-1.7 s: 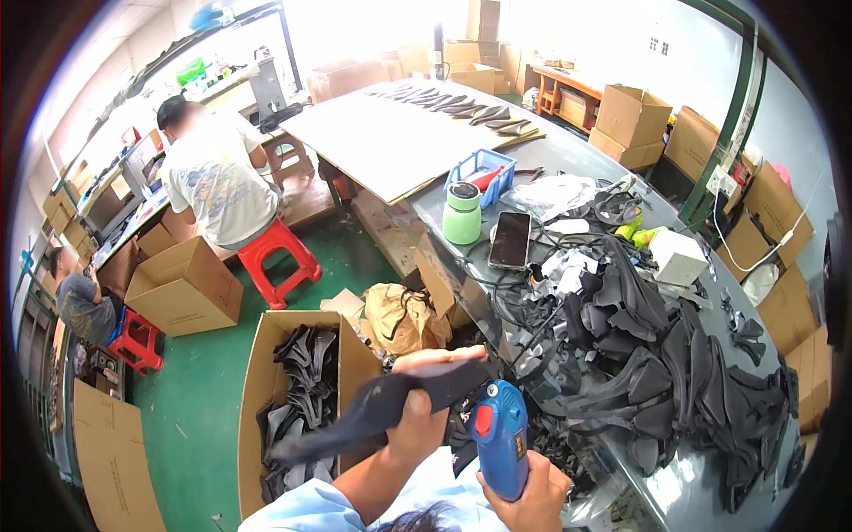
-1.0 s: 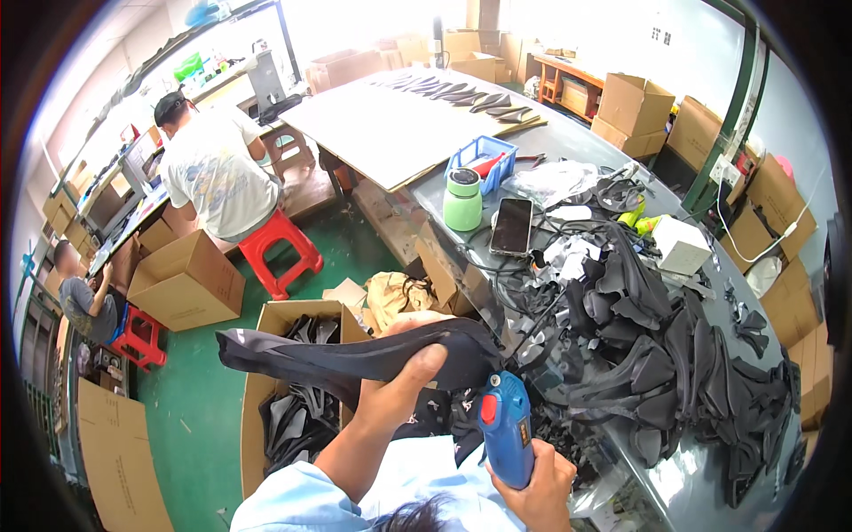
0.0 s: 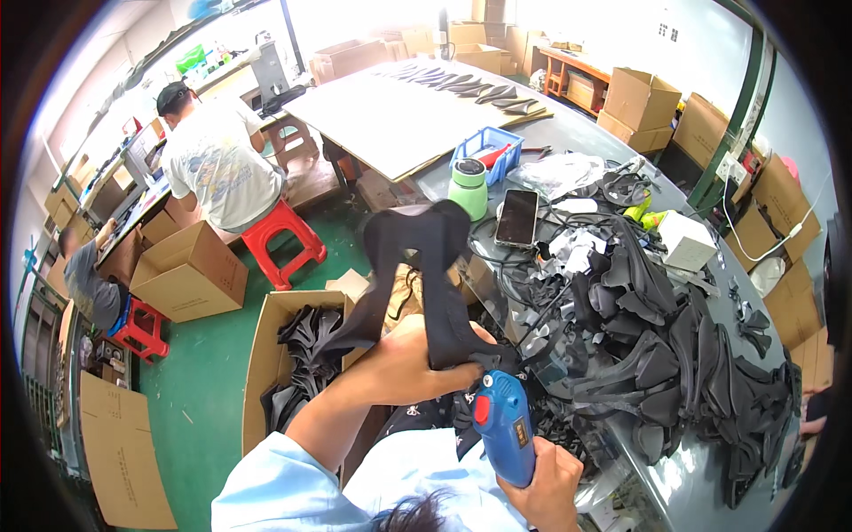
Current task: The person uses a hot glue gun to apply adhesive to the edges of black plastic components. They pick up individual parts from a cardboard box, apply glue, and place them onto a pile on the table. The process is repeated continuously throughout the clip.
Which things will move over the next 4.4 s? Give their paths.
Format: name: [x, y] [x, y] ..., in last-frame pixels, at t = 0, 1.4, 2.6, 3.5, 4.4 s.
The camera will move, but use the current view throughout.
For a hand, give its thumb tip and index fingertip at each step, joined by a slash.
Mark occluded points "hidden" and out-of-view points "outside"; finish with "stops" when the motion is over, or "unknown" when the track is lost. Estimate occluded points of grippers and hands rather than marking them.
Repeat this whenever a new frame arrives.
blue electric hand tool with red switch: [505, 426] [482, 443] [538, 422] [500, 444] [501, 424]
black forked saddle-shaped piece: [423, 293] [409, 370] [359, 357] [364, 340] [423, 353]
left hand: [470, 372]/[487, 346] [460, 326]/[464, 291] [469, 368]/[478, 352] [469, 404]/[483, 382] [434, 333]/[425, 303]
right hand: [503, 469]/[530, 441] [473, 486]/[508, 448] [516, 469]/[554, 443] [504, 485]/[527, 457] [485, 467]/[520, 443]

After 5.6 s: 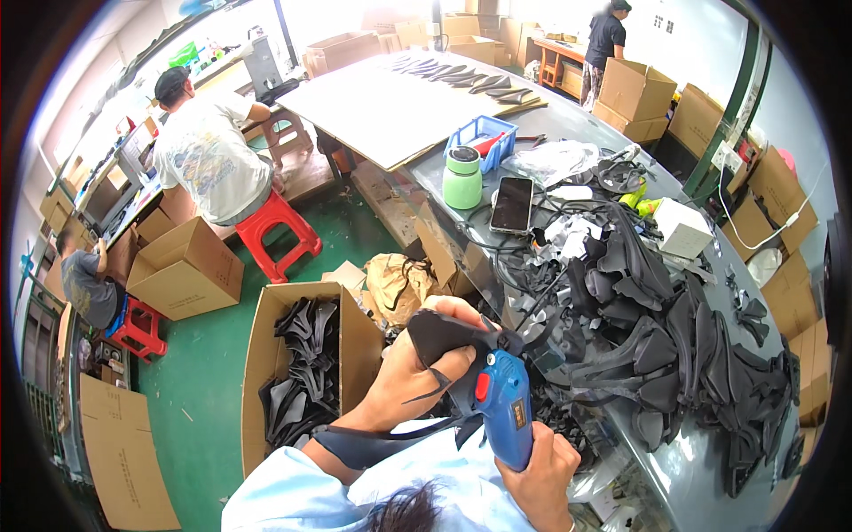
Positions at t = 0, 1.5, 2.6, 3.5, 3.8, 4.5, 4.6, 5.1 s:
blue electric hand tool with red switch: [506, 408] [524, 403] [505, 418] [508, 410] [494, 407] [594, 452] [596, 453] [659, 414]
black forked saddle-shaped piece: [433, 359] [413, 324] [400, 298] [282, 404] hidden hidden hidden hidden
black forked saddle-shaped piece: hidden hidden hidden hidden hidden [697, 329] [697, 329] [640, 294]
left hand: [469, 354]/[474, 319] [417, 359]/[440, 328] [435, 346]/[448, 322] [318, 385]/[319, 386] [435, 355]/[436, 358] [682, 405]/[703, 397] [692, 384]/[709, 376] [579, 260]/[587, 256]
right hand: [499, 450]/[528, 426] [496, 446]/[541, 420] [506, 459]/[531, 433] [497, 452]/[525, 423] [483, 452]/[514, 425] [547, 460]/[583, 454] [555, 459]/[587, 456] [621, 423]/[634, 422]

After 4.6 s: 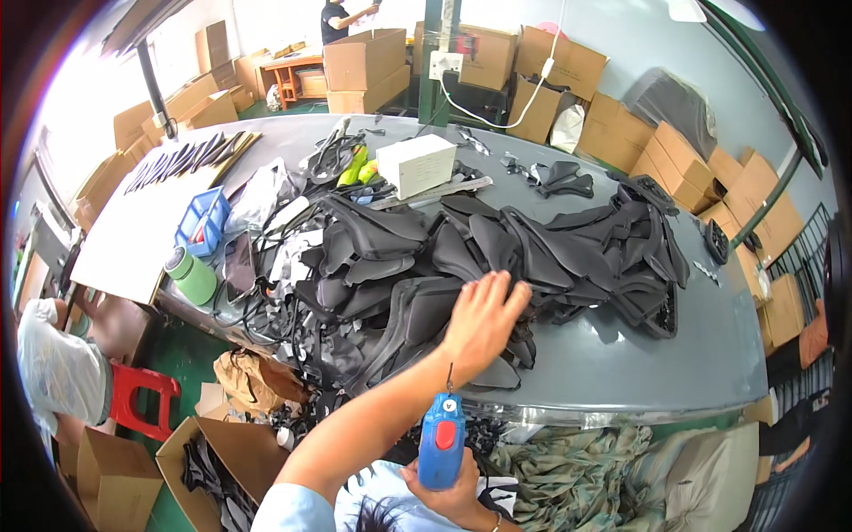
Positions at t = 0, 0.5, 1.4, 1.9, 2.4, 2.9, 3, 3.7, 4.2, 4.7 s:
blue electric hand tool with red switch: [441, 440] [480, 367] [356, 413] [312, 470] [306, 467] [330, 372] [342, 366] [307, 461] [302, 472] [312, 469]
black forked saddle-shaped piece: [473, 253] [368, 275] [288, 419] [255, 417] [262, 431] [309, 466] [313, 455] [206, 482] [217, 493] [181, 467]
left hand: [505, 308]/[519, 287] [265, 303]/[275, 290] [224, 432]/[264, 404] [240, 489]/[246, 425] [249, 490]/[246, 434] [248, 487]/[260, 456] outside/[288, 510] [189, 485]/[188, 432] [204, 495]/[195, 441] [181, 451]/[194, 425]
right hand: [401, 471]/[433, 449] [435, 405]/[460, 389] [346, 471]/[372, 435] [325, 514]/[333, 478] [320, 514]/[327, 476] [316, 444]/[337, 408] [317, 437]/[341, 403] [320, 515]/[327, 472] [320, 522]/[320, 478] [336, 509]/[334, 473]

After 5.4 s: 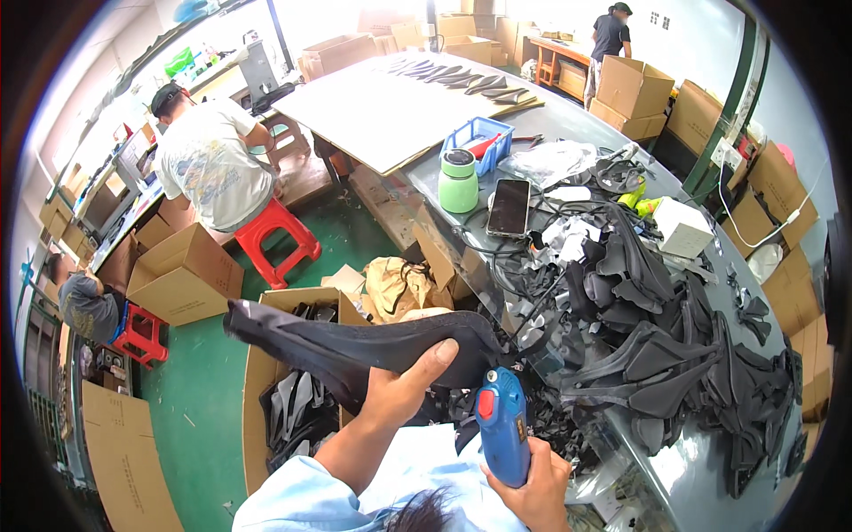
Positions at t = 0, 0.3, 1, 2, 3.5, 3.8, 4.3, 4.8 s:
blue electric hand tool with red switch: [503, 426] [503, 425] [491, 428] [525, 406] [508, 428] [495, 436] [486, 439] [496, 426]
black forked saddle-shaped piece: [373, 348] [371, 360] [421, 299] [429, 373] [348, 347] [342, 331] [350, 329] [396, 335]
left hand: [449, 346]/[453, 320] [461, 355]/[465, 334] [455, 379]/[475, 355] [479, 437]/[494, 413] [440, 363]/[460, 349] [440, 379]/[454, 364] [448, 397]/[468, 373] [448, 349]/[462, 295]
right hand: [490, 470]/[525, 440] [485, 475]/[523, 440] [487, 476]/[516, 448] [482, 462]/[526, 431] [497, 473]/[529, 446] [500, 476]/[523, 449] [491, 480]/[513, 453] [485, 469]/[515, 445]

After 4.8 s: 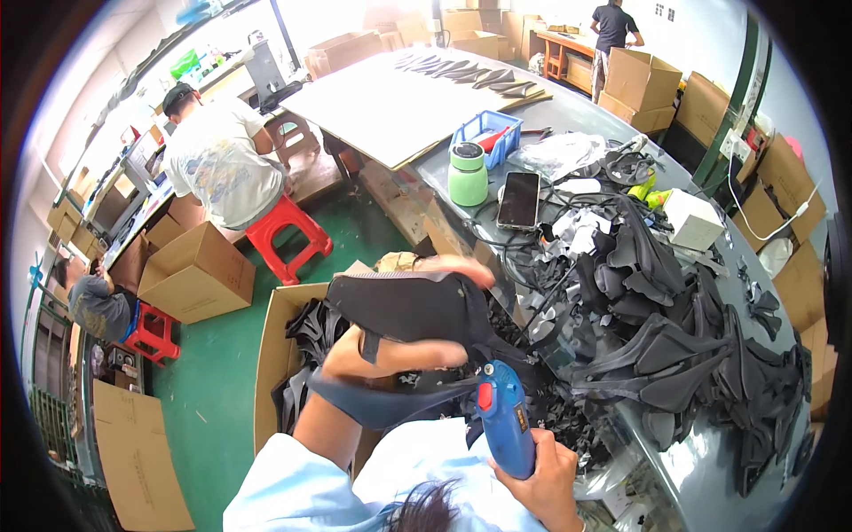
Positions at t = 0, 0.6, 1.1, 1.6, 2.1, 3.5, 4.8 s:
black forked saddle-shaped piece: [406, 326] [425, 357] [430, 365] [443, 366] [446, 403] [396, 310] hidden
left hand: [457, 340]/[472, 285] [456, 342]/[452, 312] [467, 357]/[469, 324] [477, 366]/[491, 328] [479, 412]/[512, 367] [436, 356]/[453, 330] [474, 357]/[472, 356]
right hand: [495, 463]/[525, 438] [486, 468]/[525, 441] [491, 463]/[528, 436] [501, 459]/[534, 436] [502, 458]/[545, 434] [511, 461]/[537, 433] [504, 456]/[540, 429]

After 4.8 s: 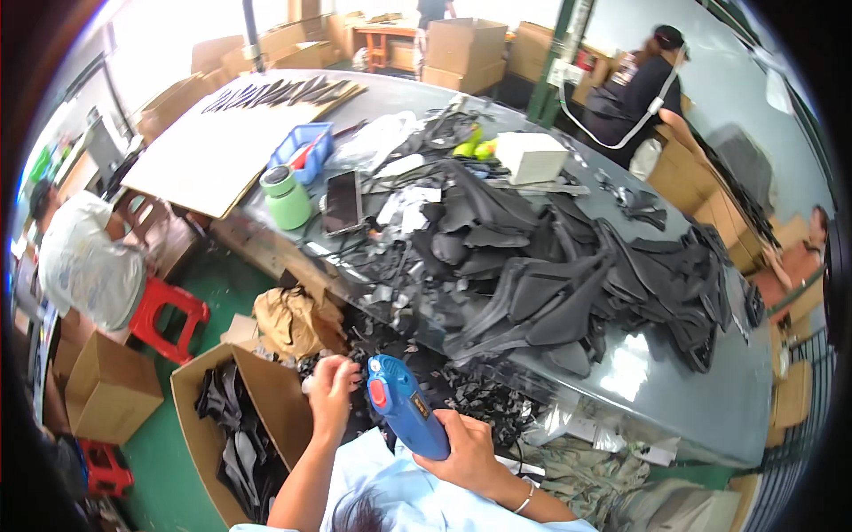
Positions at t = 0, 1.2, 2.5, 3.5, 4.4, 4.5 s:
blue electric hand tool with red switch: [407, 408] [565, 340] [610, 311] [451, 326] [480, 325] [474, 328]
black forked saddle-shaped piece: [532, 309] [516, 290] [278, 251] hidden [399, 409] [393, 403]
left hand: [349, 371]/[348, 371] [497, 352]/[483, 334] [217, 292]/[218, 272] [354, 384]/[353, 357] [349, 386]/[359, 365] [345, 386]/[355, 367]
right hand: [414, 452]/[431, 415] [522, 371]/[549, 358] [567, 332]/[592, 314] [439, 382]/[468, 341] [455, 379]/[486, 350] [448, 384]/[481, 351]

